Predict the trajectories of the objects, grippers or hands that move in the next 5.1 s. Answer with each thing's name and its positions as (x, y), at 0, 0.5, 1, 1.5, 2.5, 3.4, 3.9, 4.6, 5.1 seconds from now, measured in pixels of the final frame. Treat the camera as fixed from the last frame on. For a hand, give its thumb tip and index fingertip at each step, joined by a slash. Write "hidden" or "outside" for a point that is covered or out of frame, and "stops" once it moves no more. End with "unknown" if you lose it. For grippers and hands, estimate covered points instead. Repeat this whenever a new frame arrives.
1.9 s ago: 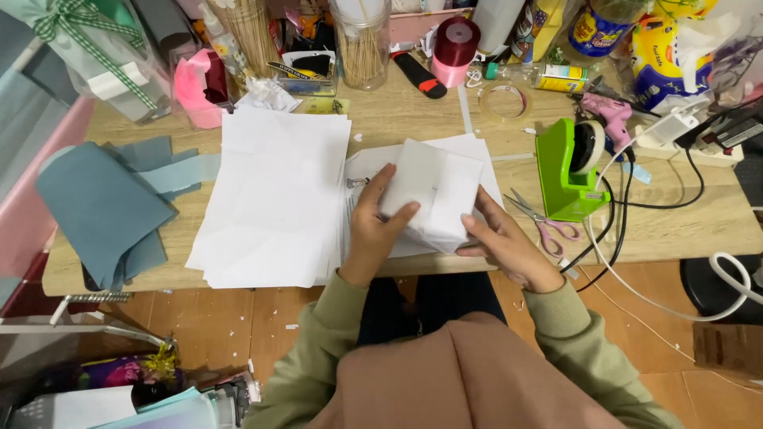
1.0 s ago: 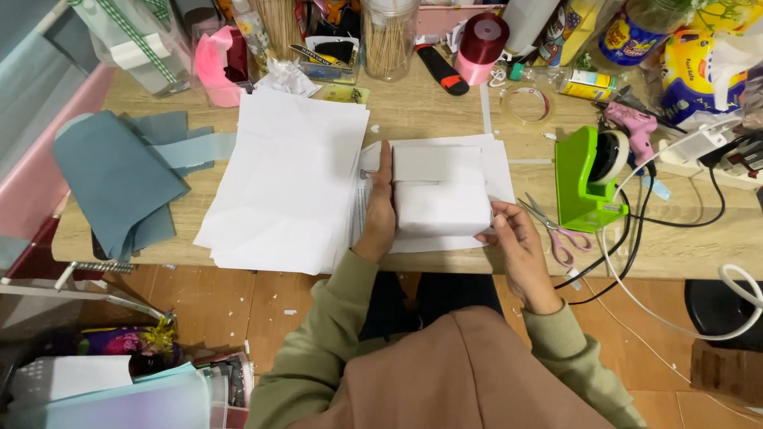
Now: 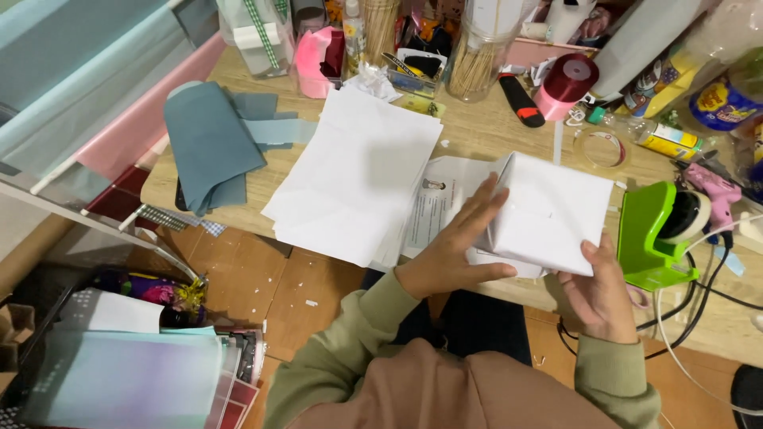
white paper-wrapped box: (551, 214) (590, 134) (613, 119) (601, 130) stops
white paper sheet with two printed tables: (356, 174) (356, 174) (356, 174) (358, 169) (345, 132) (345, 129) (299, 120) (379, 193) (380, 193)
white paper sheet with one large printed table: hidden hidden hidden hidden (374, 180) (376, 173) (448, 137) (500, 226) (504, 229)
left hand: (511, 270)/(505, 192) (382, 260)/(372, 208) (375, 273)/(372, 222) (359, 245)/(365, 238) (276, 193)/(283, 189) (270, 186)/(277, 179) (243, 178)/(240, 155) (399, 270)/(415, 261) (414, 280)/(427, 273)
right hand: (581, 244)/(580, 221) (616, 145)/(618, 144) (643, 139)/(626, 142) (629, 157)/(654, 166) (366, 259)/(363, 235) (394, 220)/(393, 224) (546, 146)/(542, 155) (544, 311)/(545, 303) (549, 304)/(547, 300)

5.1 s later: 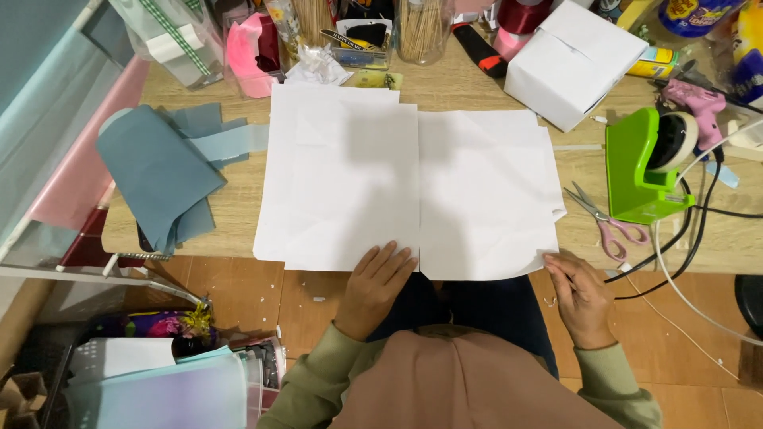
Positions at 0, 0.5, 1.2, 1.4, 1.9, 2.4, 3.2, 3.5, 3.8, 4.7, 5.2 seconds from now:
left hand: (407, 269)/(418, 260) (414, 237)/(413, 213) (423, 205)/(411, 167) (423, 205)/(414, 168) (422, 200)/(414, 161) (422, 202)/(418, 170) (424, 208)/(417, 167) (426, 208)/(417, 169) (426, 208)/(416, 172) (439, 200)/(422, 153) (439, 202)/(422, 155)
right hand: (548, 263)/(546, 259) (543, 260)/(543, 257) (473, 234)/(483, 192) (474, 236)/(482, 194) (475, 238)/(482, 197) (476, 238)/(482, 196) (471, 248)/(482, 198) (469, 250)/(480, 198) (471, 250)/(481, 196) (441, 178)/(445, 147) (443, 179)/(445, 147)

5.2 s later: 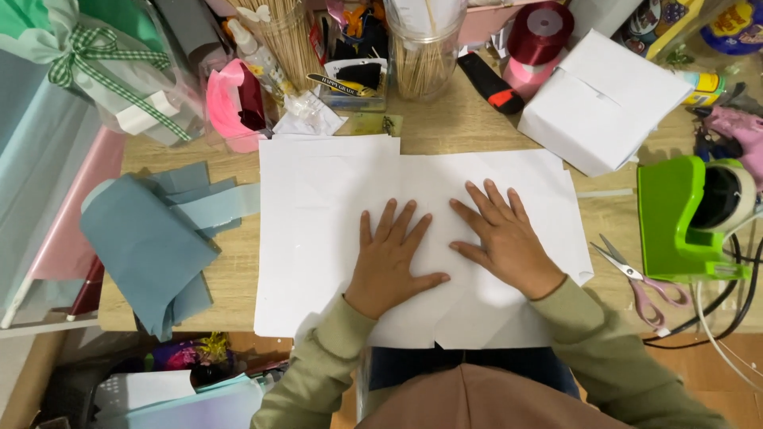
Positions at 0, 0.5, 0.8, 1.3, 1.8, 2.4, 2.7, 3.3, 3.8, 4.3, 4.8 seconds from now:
left hand: (449, 277)/(428, 218) (448, 277)/(430, 218) (447, 270)/(432, 223) (447, 272)/(430, 225) (447, 269)/(429, 224) (440, 272)/(422, 222) (441, 272)/(423, 222) (442, 272)/(427, 222) (432, 249)/(427, 223) stops
right hand: (453, 243)/(454, 204) (722, 209)/(722, 201) (754, 249)/(733, 250) (742, 239)/(739, 239) (742, 266)/(746, 265) (720, 269)/(719, 275) (719, 276)/(723, 288) (461, 229)/(466, 225) (428, 180)/(426, 180) (432, 174)/(432, 176) (429, 167)/(448, 154)

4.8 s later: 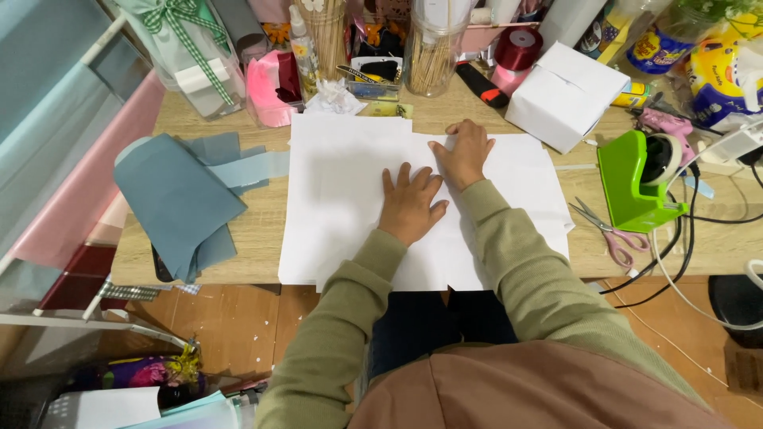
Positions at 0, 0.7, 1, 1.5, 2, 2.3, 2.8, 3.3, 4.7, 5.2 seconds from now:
left hand: (443, 203)/(437, 183) (447, 206)/(438, 179) (449, 207)/(439, 182) (448, 206)/(438, 182) (447, 207)/(436, 181) (444, 211)/(432, 184) (448, 240)/(436, 184) stops
right hand: (433, 146)/(450, 134) (660, 167)/(667, 165) (684, 188)/(676, 201) (684, 182)/(687, 188) (671, 208)/(673, 217) (673, 208)/(679, 224) (675, 208)/(682, 220) (583, 238)/(582, 240) (437, 203)/(441, 201) (436, 203)/(451, 184)

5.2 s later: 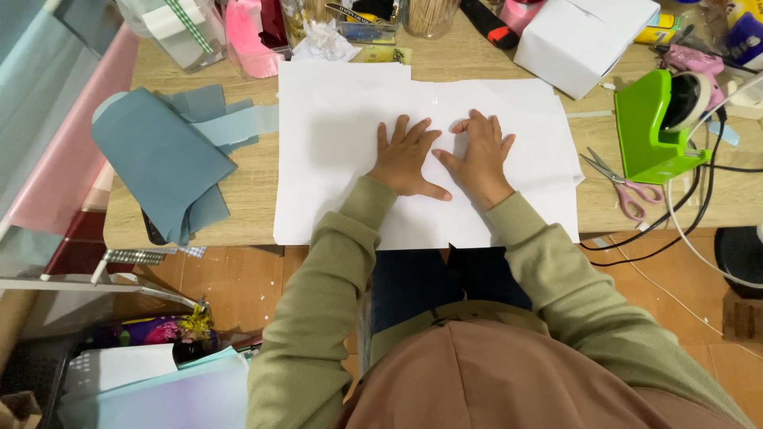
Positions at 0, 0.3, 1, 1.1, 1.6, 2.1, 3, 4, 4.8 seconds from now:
right hand: (438, 156)/(455, 135) (491, 147)/(510, 130) (696, 131)/(696, 142) (705, 124)/(703, 128) (700, 157)/(690, 157) (689, 158)/(704, 183) (467, 213)/(466, 214) (446, 219)/(447, 214) (440, 221)/(460, 195)

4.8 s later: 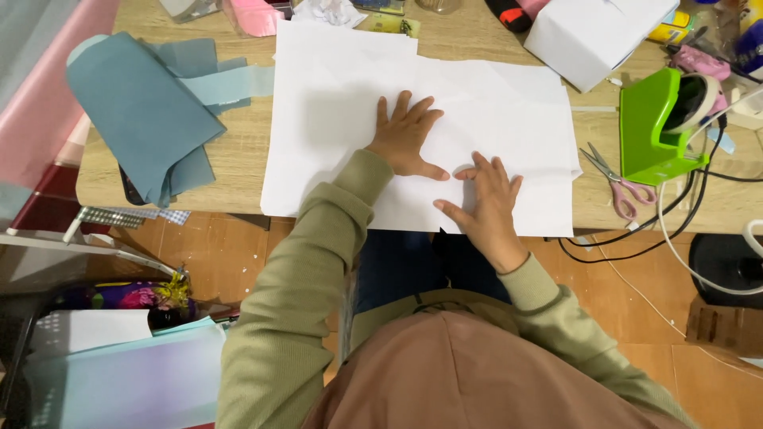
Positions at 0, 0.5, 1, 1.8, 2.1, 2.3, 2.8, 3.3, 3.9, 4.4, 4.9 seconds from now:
white paper-wrapped box: (596, 33) (596, 33) (596, 33) (612, 13) outside outside outside outside outside (616, 61) (500, 121)
white paper sheet with two printed tables: (373, 141) (373, 141) (367, 142) (370, 114) (381, 86) (375, 115) (564, 122) (574, 158) (525, 203) (488, 192) (504, 202)
white paper sheet with one large printed table: (504, 145) (504, 145) (513, 146) (549, 111) (649, 48) outside outside (469, 20) (531, 14) (472, 52) (498, 44)
left hand: (446, 180)/(440, 115) (453, 179)/(441, 118) (435, 217)/(453, 205) (444, 146)/(452, 135) (473, 98)/(490, 82) (519, 55)/(528, 66) (445, 65)/(455, 67) (418, 153)/(428, 171) (424, 115)/(433, 126) (410, 113)/(408, 111) (480, 251)/(479, 192)
right hand: (435, 203)/(458, 178) (532, 240)/(535, 193) (603, 152)/(622, 113) (642, 27)/(659, 51) outside outside outside outside outside (650, 92)/(655, 60) (550, 122)/(552, 92)

